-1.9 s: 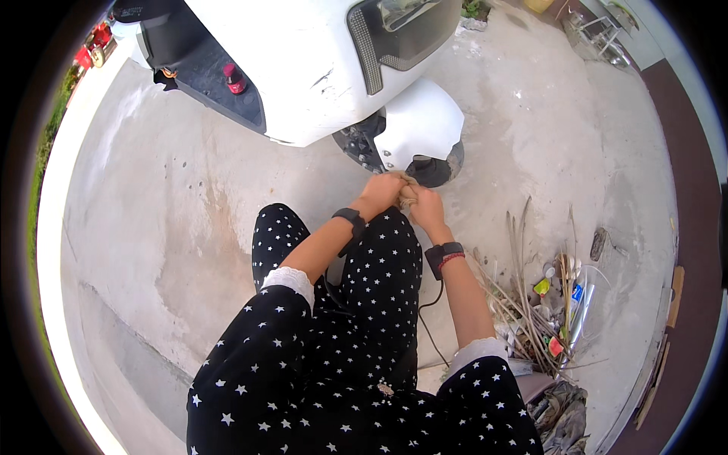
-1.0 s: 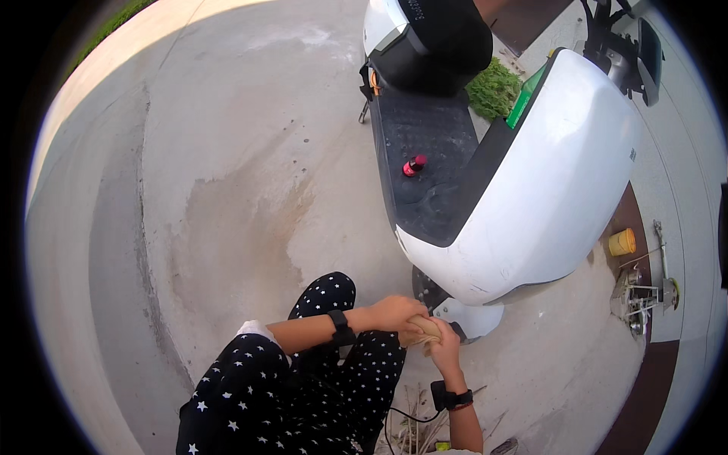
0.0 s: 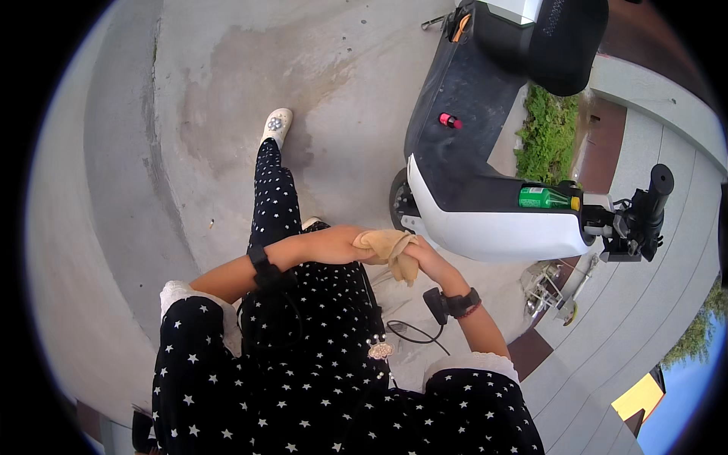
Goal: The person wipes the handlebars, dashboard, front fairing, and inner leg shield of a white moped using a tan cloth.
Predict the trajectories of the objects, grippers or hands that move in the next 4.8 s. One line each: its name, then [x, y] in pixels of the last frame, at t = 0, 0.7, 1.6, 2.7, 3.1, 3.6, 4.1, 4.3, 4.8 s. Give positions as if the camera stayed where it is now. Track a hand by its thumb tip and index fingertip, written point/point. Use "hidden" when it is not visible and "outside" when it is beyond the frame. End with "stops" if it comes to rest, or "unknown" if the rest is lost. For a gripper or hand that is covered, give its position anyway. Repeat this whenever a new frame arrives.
tan cloth: [388, 250] [487, 191] [526, 181] [500, 189] [499, 188] [494, 196] [497, 189] [496, 191] [481, 191]
left hand: [371, 258]/[383, 241] [477, 220]/[494, 187] [535, 194]/[532, 191] [496, 212]/[499, 201] [495, 227]/[501, 199] [472, 241]/[482, 228] [493, 233]/[487, 190] [487, 225]/[480, 189] [462, 208]/[465, 192]
right hand: [397, 248]/[383, 246] [506, 189]/[494, 172] [541, 193]/[545, 189] [505, 208]/[514, 194] [499, 210]/[512, 185] [496, 203]/[513, 187] [494, 200]/[513, 182] [487, 198]/[507, 183] [469, 194]/[491, 183]

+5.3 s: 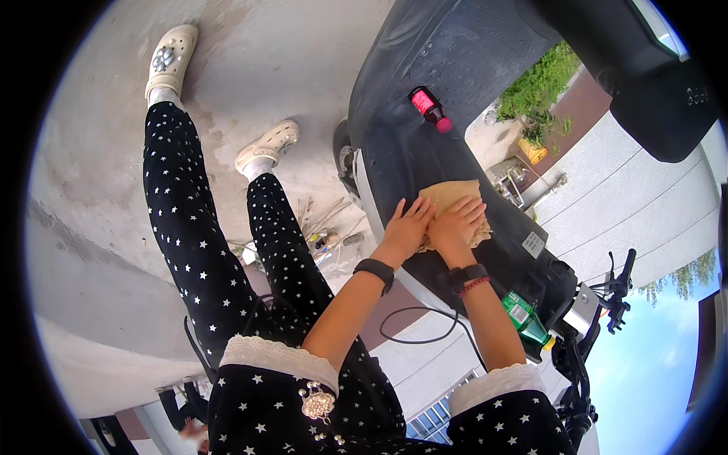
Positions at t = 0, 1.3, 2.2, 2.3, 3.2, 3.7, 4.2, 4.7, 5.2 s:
tan cloth: [453, 207] [413, 143] [385, 181] [391, 189] [382, 142] [403, 150] [396, 220] [420, 217] [359, 279]
left hand: [425, 232]/[434, 206] [385, 156]/[393, 140] [359, 220]/[373, 206] [365, 228]/[377, 215] [355, 167]/[366, 151] [373, 189]/[386, 173] [373, 256]/[381, 241] [392, 266]/[395, 254] [351, 281]/[345, 271]
right hand: [439, 213]/[470, 198] [393, 143]/[408, 123] [385, 206]/[395, 182] [392, 215]/[403, 192] [373, 159]/[389, 141] [397, 171]/[410, 152] [386, 237]/[394, 231] [416, 241]/[422, 233] [362, 273]/[370, 269]

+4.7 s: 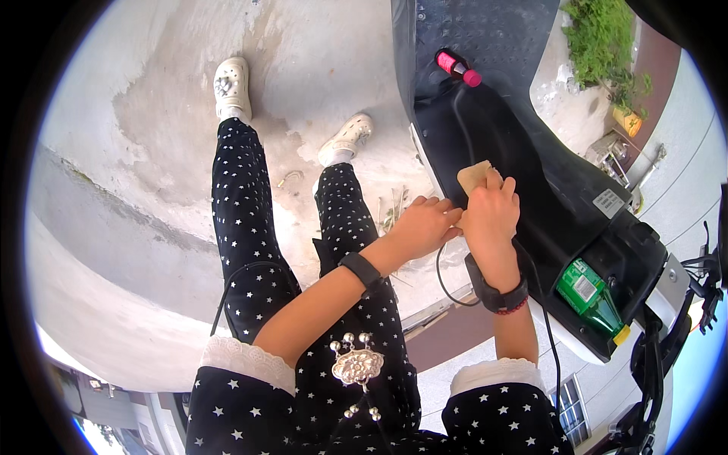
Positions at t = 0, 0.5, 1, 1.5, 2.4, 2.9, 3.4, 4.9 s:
tan cloth: [474, 180] [419, 251] [448, 215] [460, 229] [385, 155] [316, 138] [251, 254] [436, 314]
left hand: [450, 235]/[452, 222] [409, 252]/[406, 243] [408, 208]/[422, 185] [415, 241]/[422, 224] [383, 225]/[361, 151] [340, 243]/[366, 185] [214, 250]/[206, 162] [424, 270]/[468, 261]
right hand: [471, 206]/[478, 197] [421, 244]/[432, 241] [469, 236]/[469, 197] [466, 244]/[469, 226] [408, 175]/[397, 138] [399, 172]/[339, 123] [270, 266]/[247, 224] [425, 332]/[454, 280]

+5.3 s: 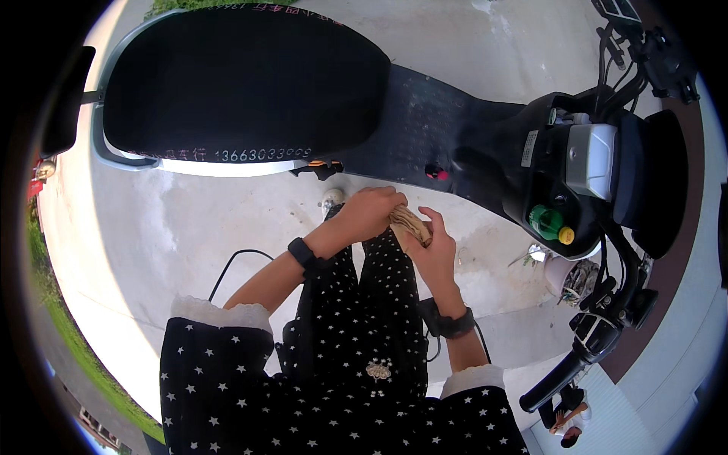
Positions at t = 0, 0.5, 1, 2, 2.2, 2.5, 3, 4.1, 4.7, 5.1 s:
tan cloth: [409, 225] [465, 166] [552, 88] [545, 141] [535, 164] [503, 106] [536, 109] [493, 142] [517, 126] [532, 144]
left hand: [388, 214]/[401, 205] [452, 148]/[460, 145] [517, 71]/[524, 66] [518, 143]/[513, 142] [495, 166]/[497, 165] [490, 113]/[493, 107] [522, 116]/[525, 115] [478, 150]/[481, 141] [510, 128]/[516, 123] [500, 150]/[504, 147]
right hand: [408, 234]/[420, 210] [463, 173]/[470, 155] [528, 79]/[535, 73] [516, 141]/[516, 142] [502, 150]/[503, 151] [508, 98]/[509, 102] [543, 107]/[541, 108] [497, 130]/[498, 131] [517, 111]/[523, 113] [504, 137]/[509, 139]

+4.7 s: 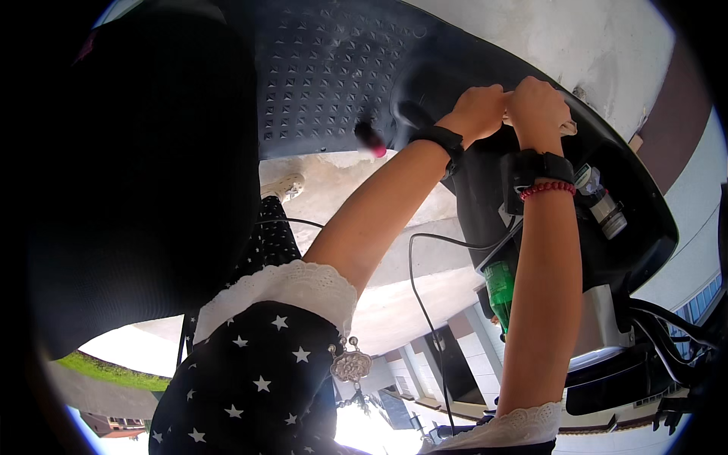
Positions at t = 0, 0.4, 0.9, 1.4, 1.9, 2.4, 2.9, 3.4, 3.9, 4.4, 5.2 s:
tan cloth: [512, 116] [525, 154] [431, 177] [517, 142] [480, 139] [527, 187] [453, 164] [486, 220] [448, 150] [472, 215] [399, 131]
left hand: [499, 113]/[511, 106] [475, 142]/[481, 137] [417, 169]/[429, 164] [508, 138]/[527, 128] [466, 136]/[477, 124] [519, 164]/[547, 164] [455, 157]/[471, 149] [478, 219]/[497, 213] [440, 142]/[455, 135] [454, 218]/[476, 203] [389, 119]/[393, 113]
right hand: [522, 99]/[528, 101] [486, 133]/[494, 133] [444, 181]/[449, 166] [512, 150]/[527, 136] [469, 151]/[479, 138] [520, 192]/[539, 176] [452, 178]/[464, 158] [470, 231]/[490, 227] [447, 160]/[454, 144] [462, 218]/[472, 211] [403, 124]/[401, 106]

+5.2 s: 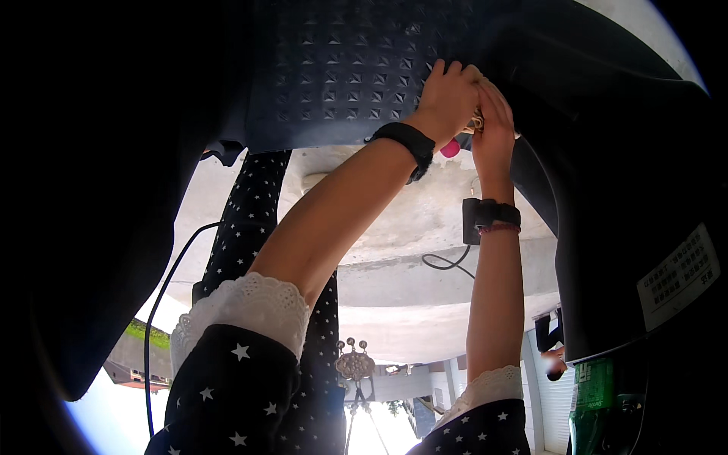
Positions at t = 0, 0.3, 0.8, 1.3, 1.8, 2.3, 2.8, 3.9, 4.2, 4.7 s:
tan cloth: [475, 122] [484, 104] [571, 99] [484, 66] [615, 76] [566, 72] [506, 30] [589, 63] [604, 72] [493, 31]
left hand: [461, 104]/[466, 96] [466, 90]/[478, 86] [561, 99]/[587, 87] [472, 55]/[483, 50] [600, 73]/[611, 60] [533, 42]/[544, 33] [503, 38]/[502, 30] [619, 58]/[624, 63] [584, 51]/[587, 60] [496, 28]/[495, 25]
right hand: [481, 113]/[478, 84] [494, 112]/[492, 86] [558, 103]/[586, 84] [488, 70]/[491, 41] [610, 70]/[618, 40] [525, 37]/[545, 18] [504, 29]/[507, 26] [641, 49]/[642, 58] [603, 53]/[608, 52] [508, 21]/[510, 24]

